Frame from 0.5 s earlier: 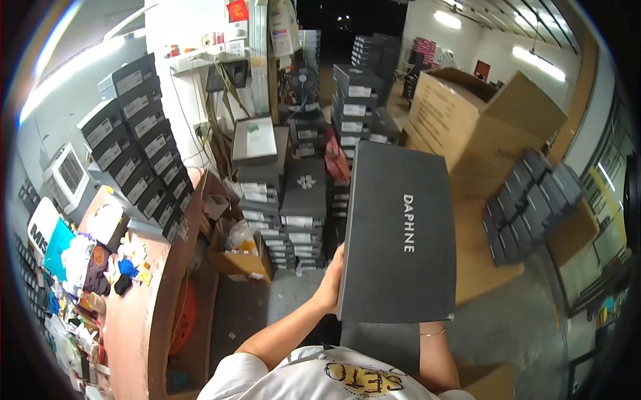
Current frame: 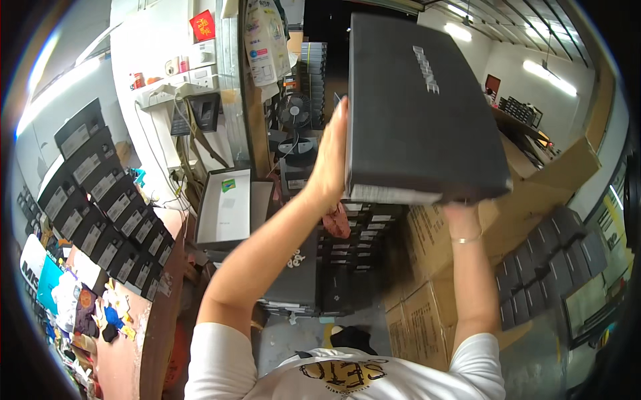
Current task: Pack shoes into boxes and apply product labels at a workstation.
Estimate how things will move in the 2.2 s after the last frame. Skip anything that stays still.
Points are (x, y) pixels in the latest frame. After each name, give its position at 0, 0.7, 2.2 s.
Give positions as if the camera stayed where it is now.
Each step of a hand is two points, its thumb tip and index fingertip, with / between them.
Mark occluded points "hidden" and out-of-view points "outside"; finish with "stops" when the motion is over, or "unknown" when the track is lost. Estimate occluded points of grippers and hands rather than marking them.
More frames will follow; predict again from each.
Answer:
dark gray Daphne shoe box: (421, 110) (375, 80) hidden
left hand: (340, 121)/(355, 116) (327, 87)/(329, 94) unknown
right hand: (480, 165)/(456, 148) (423, 93)/(405, 94) (148, 376)/(145, 378)

